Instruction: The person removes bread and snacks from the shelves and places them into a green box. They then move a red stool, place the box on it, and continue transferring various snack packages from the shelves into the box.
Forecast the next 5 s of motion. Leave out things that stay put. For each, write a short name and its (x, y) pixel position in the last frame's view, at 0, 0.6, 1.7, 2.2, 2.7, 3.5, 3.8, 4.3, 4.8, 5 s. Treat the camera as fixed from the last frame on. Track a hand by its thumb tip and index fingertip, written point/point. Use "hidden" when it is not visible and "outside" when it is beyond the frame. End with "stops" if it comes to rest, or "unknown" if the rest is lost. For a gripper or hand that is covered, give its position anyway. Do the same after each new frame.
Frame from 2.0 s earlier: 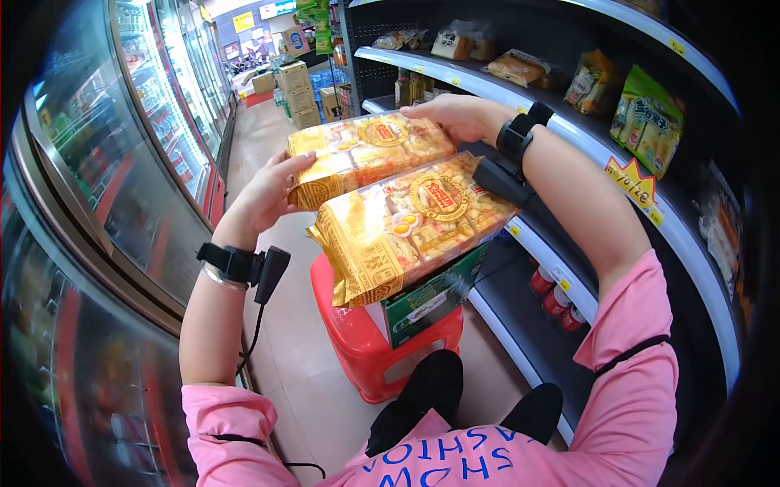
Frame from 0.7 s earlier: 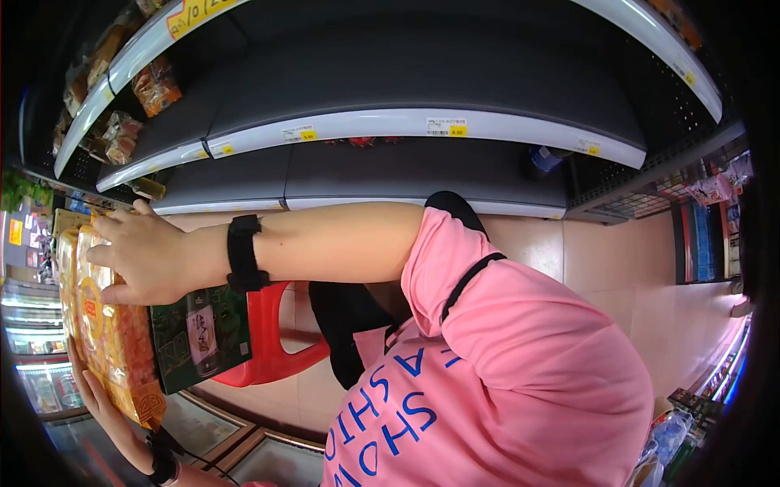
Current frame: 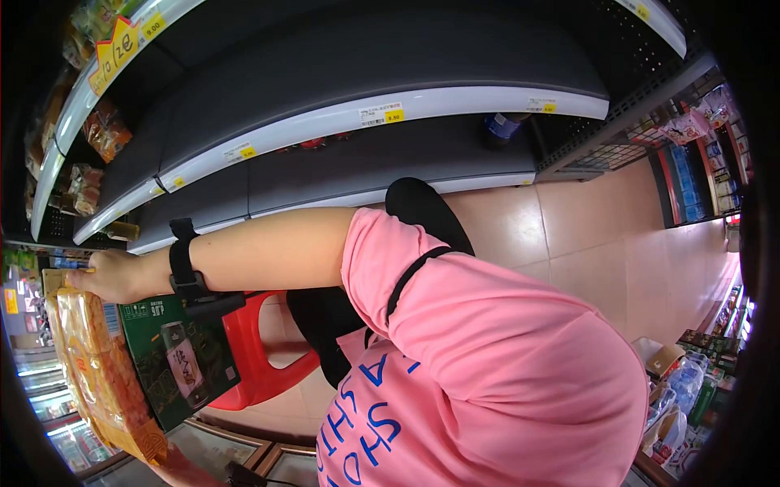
yellow sachima snack pack: (104, 371) (107, 371) (114, 326) (203, 232) (248, 197) (282, 200) (291, 197) (288, 202) (244, 209) (230, 221)
left hand: (139, 456)/(133, 442) (140, 458)/(125, 432) (143, 461)/(117, 434) (219, 346)/(185, 314) (226, 271)/(217, 251) (241, 255)/(216, 232) (248, 252)/(225, 227) (244, 258)/(221, 233) (211, 261)/(213, 239) (200, 254)/(209, 231)
right hand: (73, 277)/(95, 280) (73, 288)/(93, 294) (112, 227)/(115, 236) (260, 124)/(241, 122) (308, 135)/(294, 107) (320, 150)/(320, 135) (327, 155)/(327, 134) (314, 165)/(316, 141) (286, 175)/(286, 153) (260, 189)/(263, 159)

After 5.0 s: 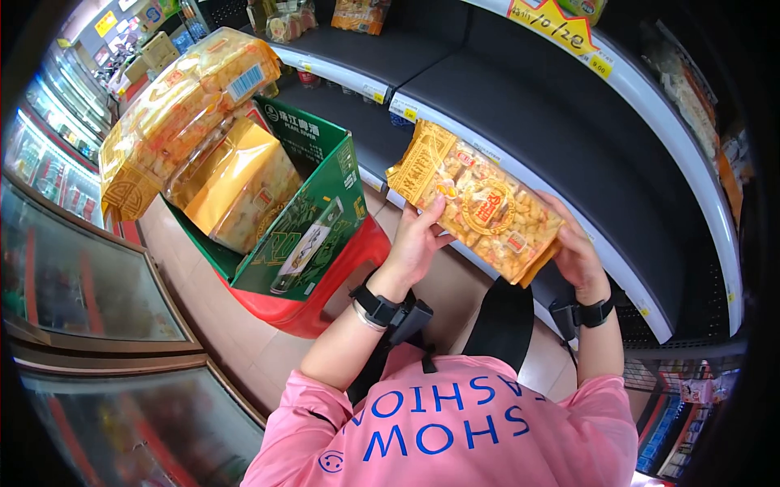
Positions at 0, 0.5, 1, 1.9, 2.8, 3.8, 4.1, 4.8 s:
yellow sachima snack pack: (475, 201) (489, 129) (448, 60) (436, 52) (454, 55) (464, 47) (468, 47) (483, 31)
yellow sachima snack pack: (185, 119) (185, 119) (185, 119) (185, 119) (186, 115) (189, 116) (188, 113) (181, 104)
left hand: (440, 196)/(441, 184) (419, 180)/(422, 168) (410, 264)/(418, 242) (81, 196)/(70, 183) (102, 173)/(109, 160) (104, 181)/(119, 163) (104, 177)/(115, 160) (111, 185)/(78, 164)
right hand: (559, 224)/(538, 196) (531, 135)/(511, 137) (451, 34)/(470, 38) (437, 36)/(464, 33) (442, 59)/(449, 34) (497, 47)/(493, 33) (493, 57)/(515, 35) (303, 30)/(295, 34)

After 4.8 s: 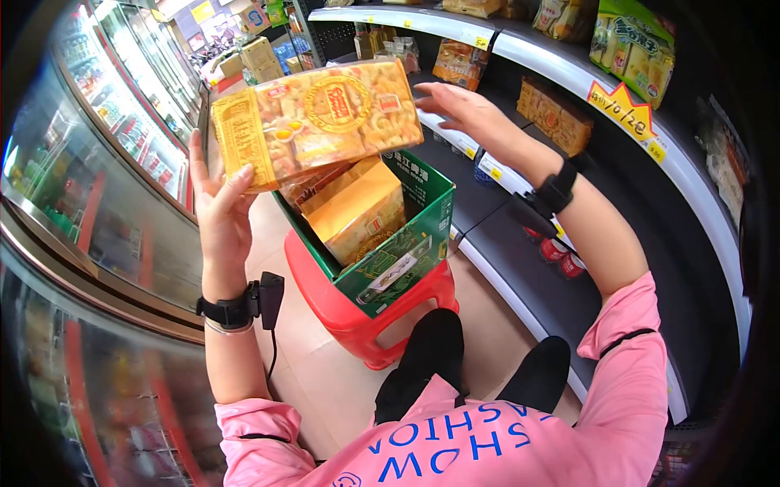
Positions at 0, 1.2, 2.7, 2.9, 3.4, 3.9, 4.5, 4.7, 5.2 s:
yellow sachima snack pack: (317, 122) (429, 134) (540, 140) (547, 135) (549, 140) (540, 125) (541, 125) (541, 125) (546, 144)
left hand: (244, 169)/(203, 137) (348, 164)/(308, 94) (354, 211)/(351, 169) (354, 212)/(353, 175) (353, 211)/(355, 178) (354, 211)/(355, 177) (354, 210)/(354, 174) (352, 207)/(347, 164) (330, 186)/(324, 143)
right hand: (434, 93)/(421, 89) (507, 96)/(484, 87) (578, 137)/(580, 129) (571, 132)/(583, 128) (571, 145)/(577, 135) (555, 131)/(572, 118) (562, 136)/(572, 128) (567, 136)/(588, 128) (447, 151)/(437, 111)

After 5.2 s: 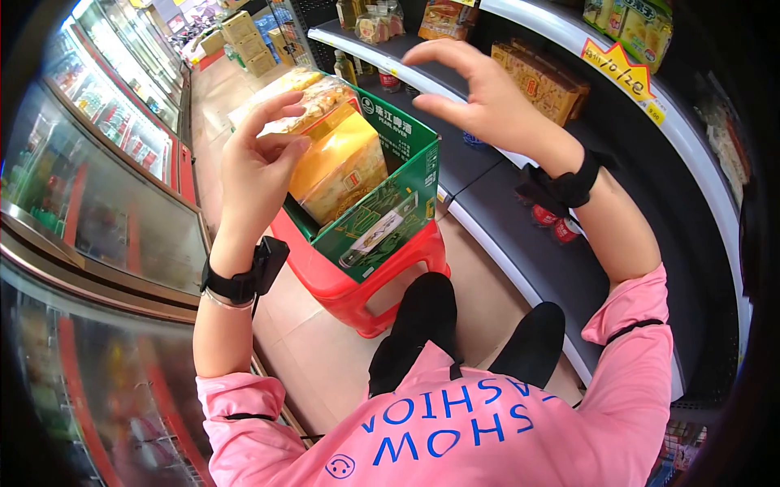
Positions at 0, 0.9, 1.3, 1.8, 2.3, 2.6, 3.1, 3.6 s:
yellow sachima snack pack: (338, 168) (378, 80) (409, 44) (465, 86) (512, 140) (545, 183) (565, 203) (549, 238)
left hand: (304, 141)/(297, 97) (233, 44)/(249, 23) (287, 87)/(307, 74) (387, 163)/(374, 112) (467, 216)/(455, 171) (512, 221)/(505, 190) (517, 209)/(520, 189) (502, 224)/(509, 212)
right hand: (430, 99)/(417, 58) (411, 47)/(393, 7) outside (561, 32)/(532, 30) (598, 106)/(575, 102) (627, 169)/(604, 170) (646, 213)/(624, 210) (616, 250)/(602, 242)

